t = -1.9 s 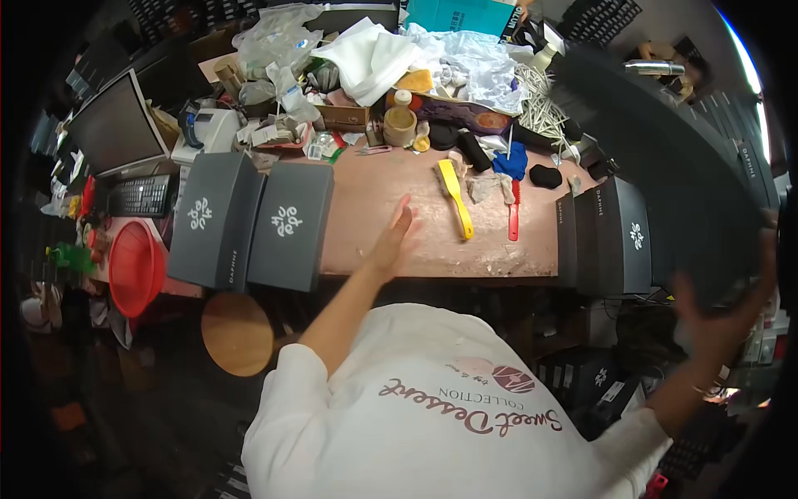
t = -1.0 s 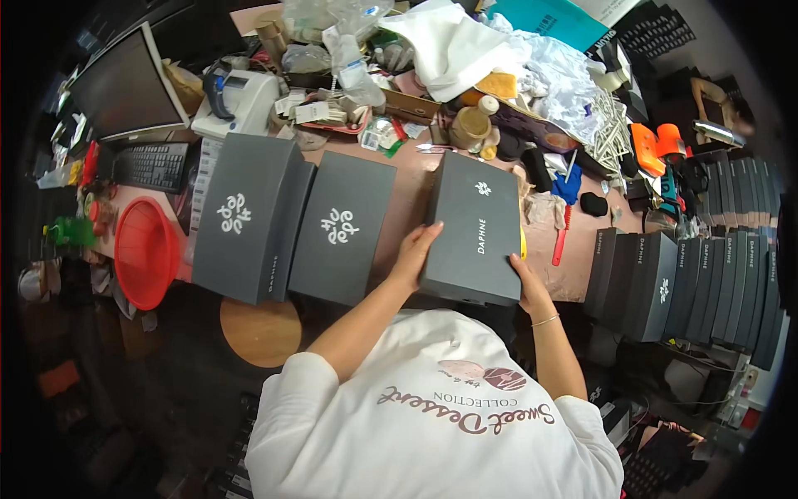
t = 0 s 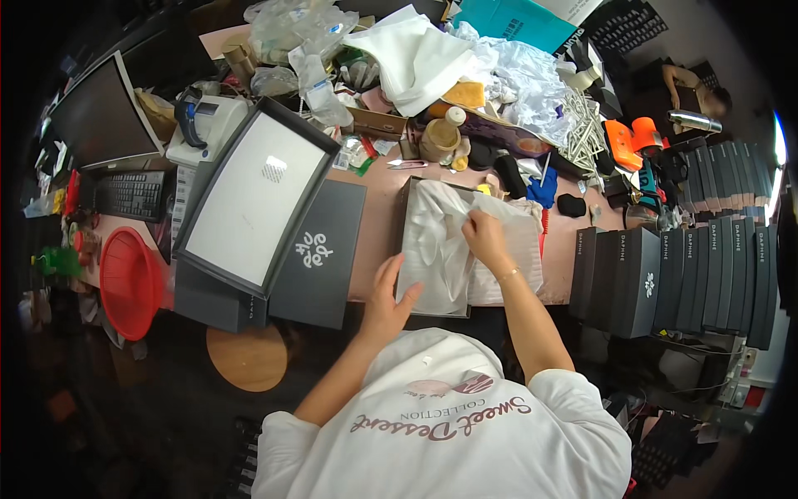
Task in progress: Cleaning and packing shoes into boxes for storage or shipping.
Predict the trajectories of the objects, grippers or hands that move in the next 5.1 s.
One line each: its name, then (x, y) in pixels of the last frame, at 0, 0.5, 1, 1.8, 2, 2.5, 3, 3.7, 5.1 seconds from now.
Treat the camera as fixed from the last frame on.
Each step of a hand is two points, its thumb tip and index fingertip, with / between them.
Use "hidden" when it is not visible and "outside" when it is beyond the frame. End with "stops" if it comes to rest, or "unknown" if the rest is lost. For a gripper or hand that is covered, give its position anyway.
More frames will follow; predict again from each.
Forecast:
beige high-heeled shoe: hidden hidden (455, 260) (432, 259) (415, 279) (415, 323) (406, 313) (411, 324) (420, 316)
white shoe dust bag: (443, 237) (419, 234) (421, 262) (410, 303) (394, 319) (390, 336) (380, 334) (382, 334) (387, 342)
white paper stuffing wad: hidden hidden hidden (417, 243) (397, 255) (403, 282) (464, 268) hidden hidden
left hand: (420, 285)/(401, 256) (419, 270)/(430, 266) (389, 274)/(385, 243) (377, 232)/(405, 227) (364, 231)/(413, 238) (377, 250)/(421, 266) (369, 247)/(423, 270) (382, 250)/(420, 268) (389, 252)/(425, 271)
right hand: (467, 221)/(468, 224) (466, 246)/(467, 238) (484, 286)/(492, 228) (506, 283)/(481, 270) (501, 302)/(466, 289) (416, 289)/(412, 274) (466, 280)/(471, 265) (412, 302)/(417, 297) (429, 288)/(426, 280)

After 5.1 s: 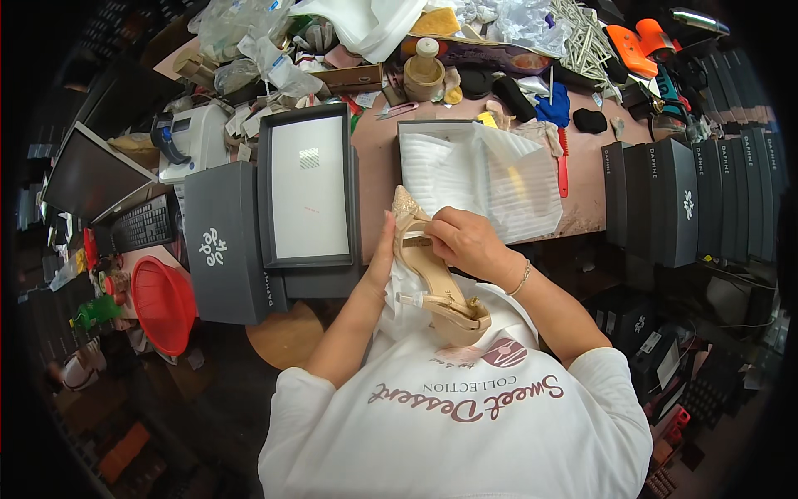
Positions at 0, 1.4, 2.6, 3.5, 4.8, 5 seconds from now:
beige high-heeled shoe: (433, 272) (436, 351) (504, 390) (417, 320) (505, 199) (492, 220)
white shoe dust bag: (401, 306) (429, 380) (496, 413) (385, 337) (419, 150) (408, 169)
white paper stuffing wad: hidden hidden (513, 345) (400, 281) hidden hidden
left hand: (386, 210)/(432, 221) (381, 332)/(419, 314) (453, 388)/(494, 356) (357, 255)/(418, 249) (428, 160)/(423, 139) (391, 171)/(387, 164)
right hand: (436, 239)/(431, 232) (427, 337)/(424, 333) (519, 351)/(510, 336) (394, 301)/(396, 227) (508, 243)/(505, 202) (513, 267)/(490, 225)

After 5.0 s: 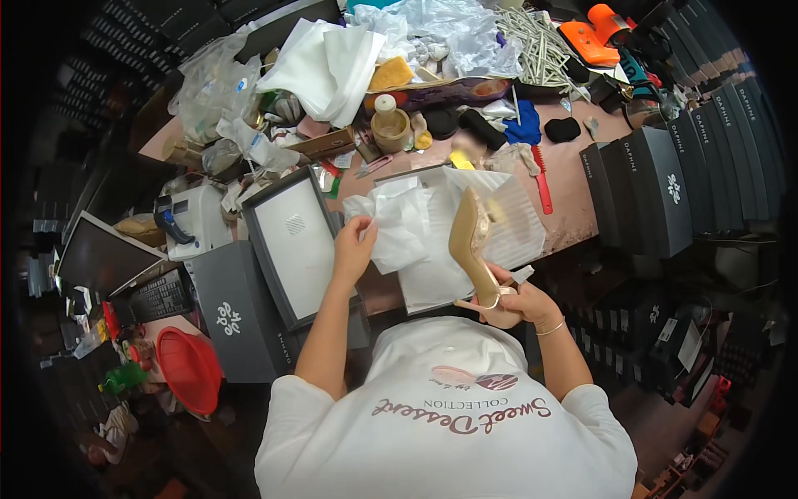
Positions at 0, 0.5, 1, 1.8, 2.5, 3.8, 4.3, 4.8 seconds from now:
beige high-heeled shoe: (474, 259) (414, 308) (425, 263) hidden hidden hidden hidden hidden
white shoe dust bag: (393, 222) (381, 242) (360, 220) (410, 216) (392, 256) (402, 309) (430, 222) (437, 222)
left hand: (377, 227)/(373, 221) (389, 251)/(383, 238) (367, 244)/(369, 228) (417, 304)/(428, 299) (403, 315)/(400, 309) (364, 285)/(360, 240) (445, 226)/(421, 222) (458, 227)/(428, 210)
right hand: (498, 301)/(475, 263) (430, 322)/(409, 295) (462, 251)/(416, 254) (401, 271)/(396, 248) (393, 268)/(386, 246) (456, 315)/(442, 274) (442, 255)/(448, 226) (494, 255)/(511, 240)

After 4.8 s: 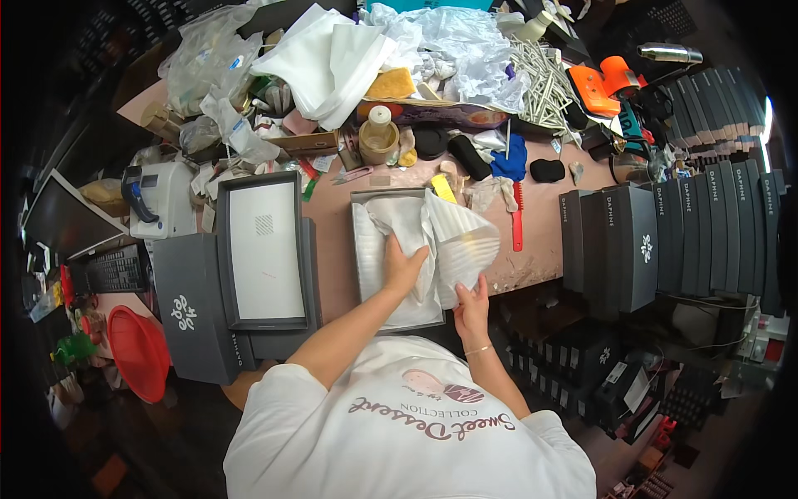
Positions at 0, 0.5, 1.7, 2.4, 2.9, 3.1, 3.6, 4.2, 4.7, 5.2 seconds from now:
dark gray shoebox base: (397, 259) (397, 259) (397, 264) (394, 272) (519, 265) (654, 271) (692, 289) hidden hidden hidden
gray DAPHNE shoebox lid: (264, 251) (264, 251) (278, 285) (394, 265) (528, 262) (663, 272) (706, 286) hidden hidden hidden
white ribbed foam sheet: (461, 247) (457, 246) (391, 257) hidden hidden hidden hidden hidden hidden hidden
gray shoebox base: (282, 342) (282, 342) (282, 342) (282, 342) (282, 342) (282, 342) (282, 342) hidden hidden (282, 299)
gray shoebox lid with white logo: (282, 338) (282, 338) (282, 338) (282, 338) (282, 338) (282, 338) (282, 338) hidden hidden (279, 297)
left hand: (426, 251)/(398, 229) (413, 282)/(410, 255) (403, 317)/(404, 293) (359, 278)/(357, 268) (460, 274)/(470, 264) (619, 255)/(610, 237) (678, 249)/(670, 239) unknown
right hand: (457, 285)/(476, 271) (460, 258)/(465, 237) (335, 288)/(318, 271) (413, 251)/(424, 240) (547, 284)/(562, 243) (671, 270)/(675, 252) (665, 329)/(695, 327) unknown

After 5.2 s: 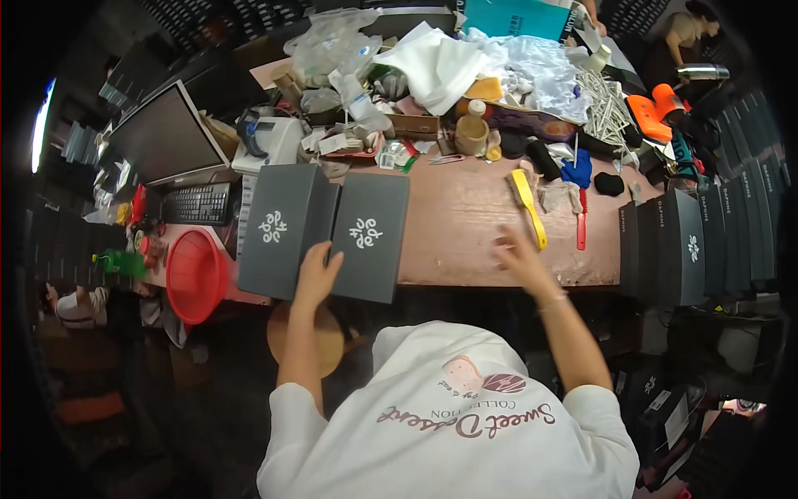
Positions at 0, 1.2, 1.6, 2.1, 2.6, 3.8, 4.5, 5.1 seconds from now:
gray shoebox base: (368, 242) (471, 238) stops
gray shoebox lid with white logo: (368, 235) (431, 129) (455, 116) (380, 143) (385, 238) (385, 225) stops
black high-heeled shoe: hidden (470, 209) (470, 209) (470, 209) (478, 206) (416, 244) (422, 257) (437, 261)
black high-heeled shoe: hidden (468, 252) (468, 252) (468, 252) (468, 252) (467, 253) (489, 265) (489, 265)
crumpled white tissue paper: hidden (477, 221) (477, 221) (477, 221) (477, 221) (458, 275) (480, 237) (474, 215)
left hand: (337, 254)/(325, 241) (369, 202)/(349, 180) (436, 106)/(447, 65) (322, 153)/(317, 130) (387, 291)/(394, 297) (401, 233)/(425, 242) (395, 244)/(431, 250) (439, 271)/(425, 248)
right hand: (497, 254)/(503, 227) (494, 239)/(508, 207) (490, 228)/(506, 197) (495, 237)/(503, 214) (491, 206)/(492, 203) (465, 288)/(470, 276) (491, 244)/(494, 235) (437, 239)/(447, 226)

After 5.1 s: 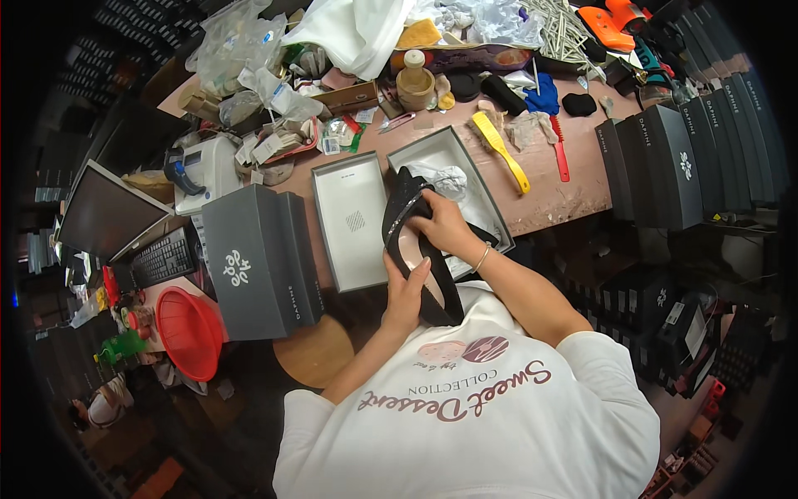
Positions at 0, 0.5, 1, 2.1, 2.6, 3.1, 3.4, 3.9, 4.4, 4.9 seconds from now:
black high-heeled shoe: (418, 247) (418, 247) (426, 249) (453, 235) (459, 223) (428, 245) (425, 255) (419, 259) (413, 259) (416, 247)
blue cloth: (540, 95) (540, 95) (540, 95) (542, 99) (569, 84) (504, 218) (464, 229) (448, 227) (488, 258) (481, 270)
left hand: (423, 261)/(401, 236) (404, 246)/(431, 244) (433, 270)/(412, 243) (443, 171)/(456, 176) (443, 169)/(454, 173) (401, 175)/(427, 184) (407, 184)/(428, 197) (398, 191)/(423, 204) (370, 191)/(406, 191) (396, 195)/(427, 178)
right hand: (411, 222)/(418, 202) (427, 234)/(426, 202) (406, 234)/(423, 206) (552, 115)/(555, 115) (604, 75)/(600, 76) (552, 208)/(533, 197) (417, 261)/(409, 245) (411, 273)/(406, 259) (514, 229)/(494, 230) (495, 246)/(475, 249)

